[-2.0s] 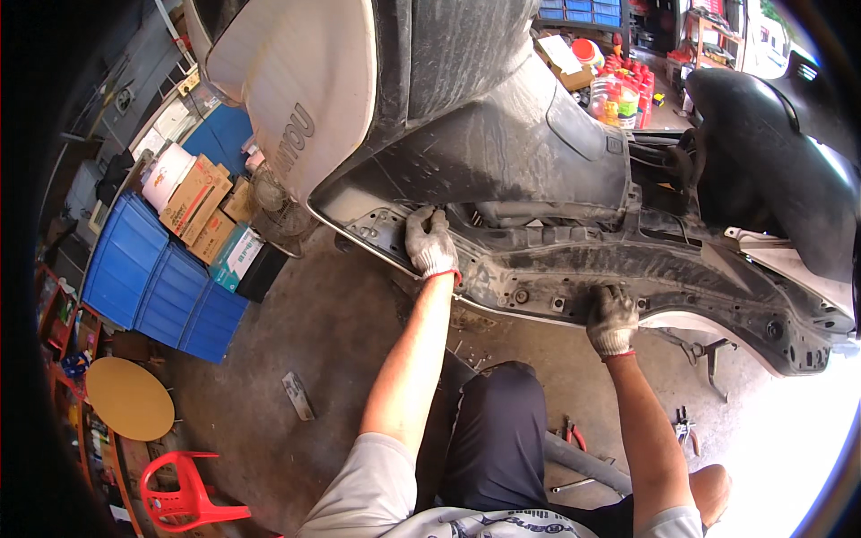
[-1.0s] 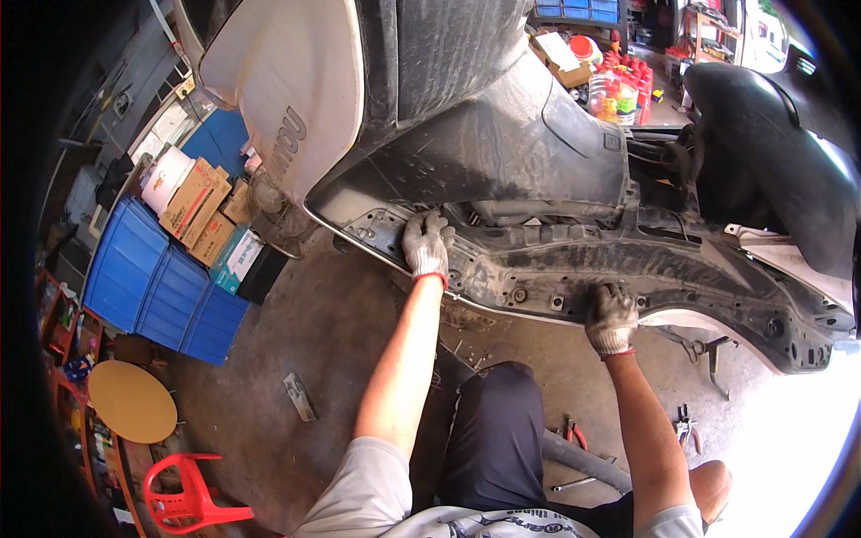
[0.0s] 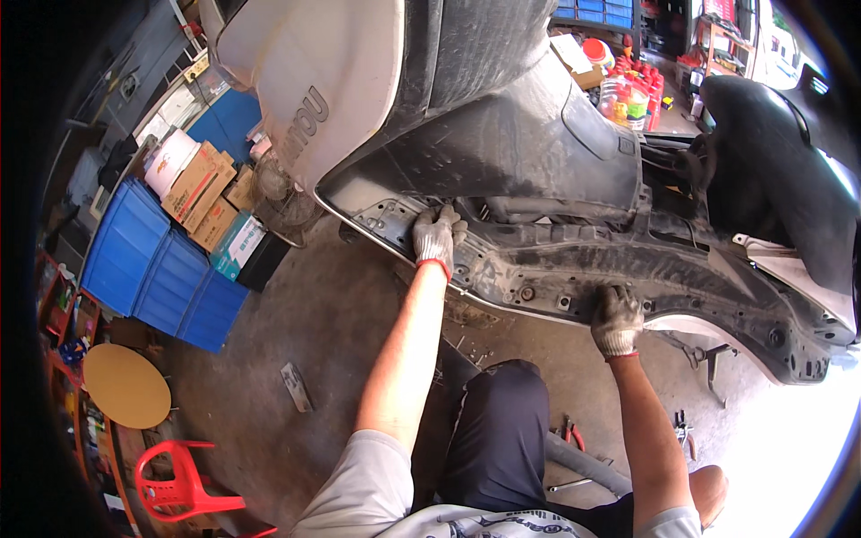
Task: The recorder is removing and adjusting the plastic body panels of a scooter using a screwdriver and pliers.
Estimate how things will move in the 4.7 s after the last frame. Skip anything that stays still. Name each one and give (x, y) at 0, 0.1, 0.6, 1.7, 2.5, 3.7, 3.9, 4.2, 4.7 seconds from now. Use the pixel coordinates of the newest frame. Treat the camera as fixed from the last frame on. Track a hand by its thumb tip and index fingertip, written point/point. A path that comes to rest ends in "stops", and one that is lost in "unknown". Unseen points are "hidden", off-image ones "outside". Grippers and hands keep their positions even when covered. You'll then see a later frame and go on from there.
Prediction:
left hand: (448, 203)/(451, 209) (450, 201)/(454, 208) (479, 255)/(478, 259) (441, 383)/(445, 380) (440, 377)/(447, 372) (453, 192)/(439, 197) (449, 191)/(439, 197) (451, 194)/(442, 200) (446, 198)/(433, 202)
right hand: (606, 308)/(605, 289) (607, 306)/(607, 288) (609, 302)/(610, 289) (589, 358)/(585, 336) (593, 421)/(592, 418) (589, 431)/(590, 430) stops

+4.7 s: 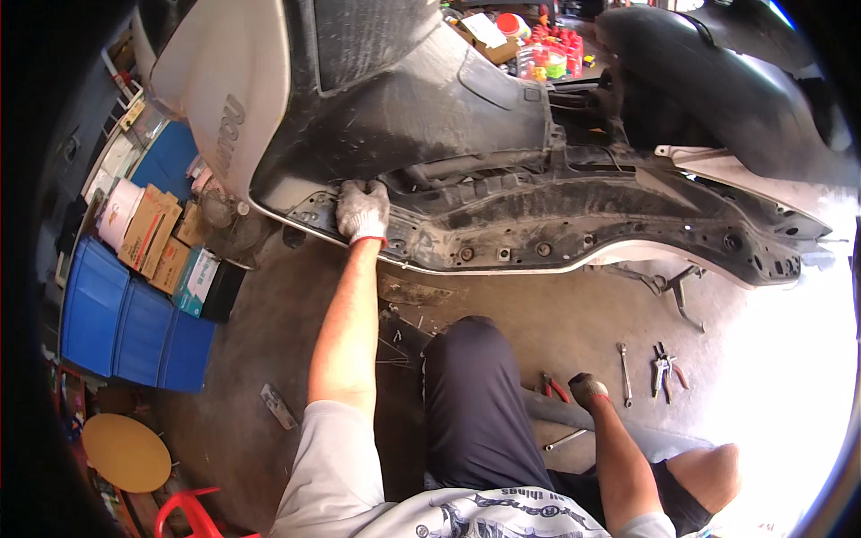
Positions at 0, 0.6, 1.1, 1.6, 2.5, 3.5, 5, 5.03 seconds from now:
long grey plastic trim panel: (548, 408) (548, 408) (540, 402) (533, 393) (566, 353) stops
yellow-handled screwdriver: (510, 368) (510, 368) (510, 368) (510, 368) (510, 368) (560, 344) (522, 271) (523, 271)
left hand: (372, 181)/(362, 189) (359, 188)/(354, 190) (418, 343)/(419, 339) (397, 359)/(406, 366) (409, 342)/(419, 345) (449, 332)/(456, 333) (455, 339)/(463, 340) (455, 339)/(464, 340)
right hand: (572, 385)/(573, 383) (590, 375)/(590, 372) (560, 399)/(564, 390) (550, 397)/(561, 384) (541, 389)/(542, 379) (586, 371)/(590, 347) (568, 279)/(560, 271) (568, 279)/(560, 271)

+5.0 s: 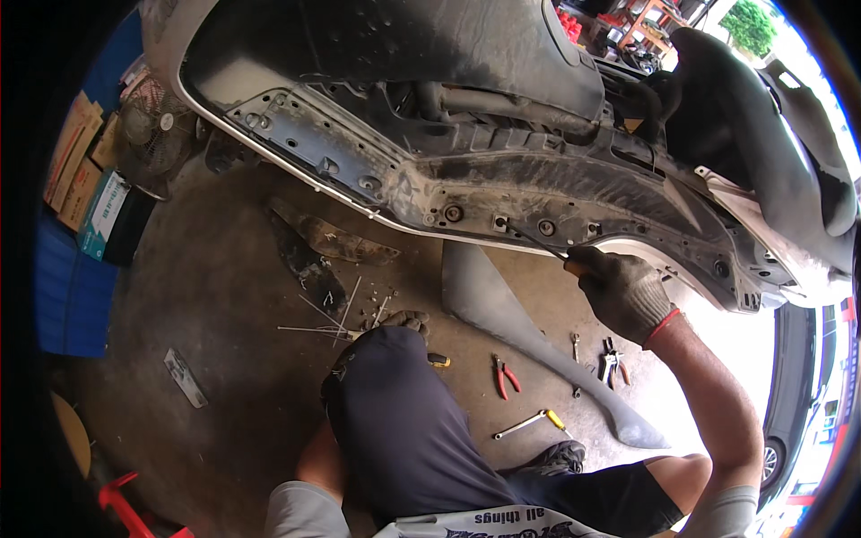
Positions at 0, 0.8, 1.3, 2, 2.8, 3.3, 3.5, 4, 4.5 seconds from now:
yellow-handled screwdriver: (560, 257) (554, 240) (559, 246) (552, 274) (531, 299) (548, 231) (549, 243) (558, 317) (554, 332)
left hand: (410, 315)/(419, 316) (415, 313)/(425, 314) (425, 286)/(433, 292) (486, 216)/(485, 204) (489, 225)/(488, 207) (505, 256)/(515, 239) (498, 261)/(518, 236) (475, 236)/(498, 222) (489, 221)/(499, 208)
right hand: (590, 273)/(579, 260) (590, 252)/(577, 241) (603, 281)/(584, 259) (578, 319)/(565, 285) (527, 338)/(534, 305) (518, 248)/(517, 254) (517, 258)/(515, 262) (526, 329)/(522, 327) (523, 344)/(520, 344)

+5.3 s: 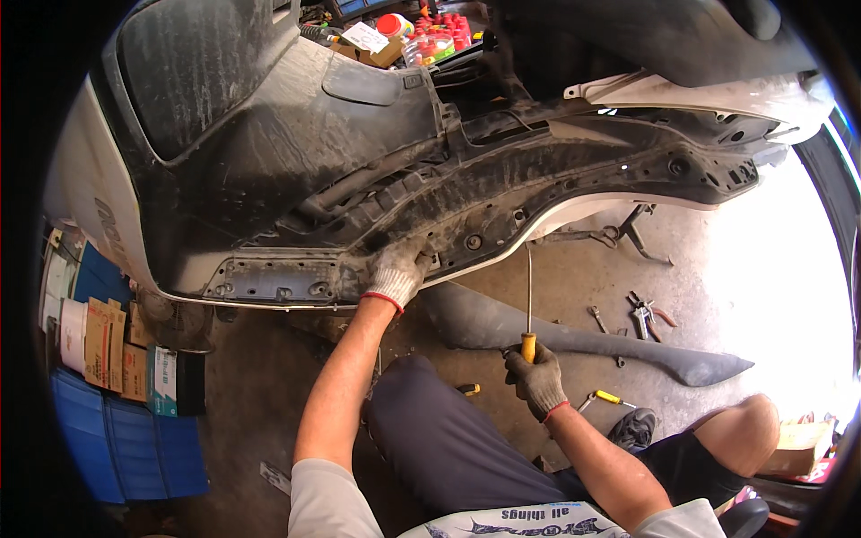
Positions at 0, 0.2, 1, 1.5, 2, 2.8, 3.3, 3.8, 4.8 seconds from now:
yellow-handled screwdriver: (529, 330) (530, 330) (527, 332) (530, 333) (538, 321) (444, 267) (435, 262) (444, 267) (474, 305)
left hand: (426, 257)/(424, 251) (425, 257)/(423, 250) (428, 257)/(424, 254) (426, 254)/(421, 250) (433, 258)/(420, 253) (421, 308)/(420, 293) (408, 319)/(404, 302) (419, 325)/(416, 310) (285, 252)/(277, 250)
right hand: (509, 353)/(510, 352) (510, 352)/(511, 354) (508, 355)/(509, 356) (510, 356)/(510, 355) (517, 344)/(517, 344) (433, 300)/(434, 286) (423, 300)/(429, 300) (424, 302)/(426, 303) (457, 333)/(459, 330)

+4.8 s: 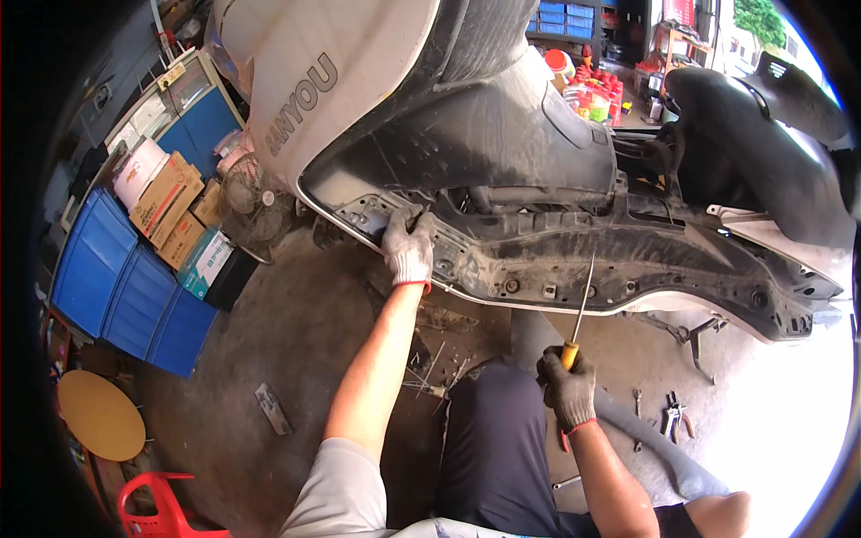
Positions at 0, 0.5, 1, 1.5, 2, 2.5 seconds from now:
yellow-handled screwdriver: (573, 340) (573, 362) (576, 367) (566, 370) (561, 371) (572, 369)
left hand: (431, 217)/(423, 211) (424, 202)/(414, 201) (436, 199)/(421, 197) (431, 199)/(419, 196) (432, 194)/(422, 192) (432, 197)/(417, 199)
right hand: (549, 356)/(549, 355) (549, 375)/(548, 375) (552, 380)/(552, 380) (545, 382)/(545, 380) (540, 385)/(541, 384) (549, 380)/(549, 383)

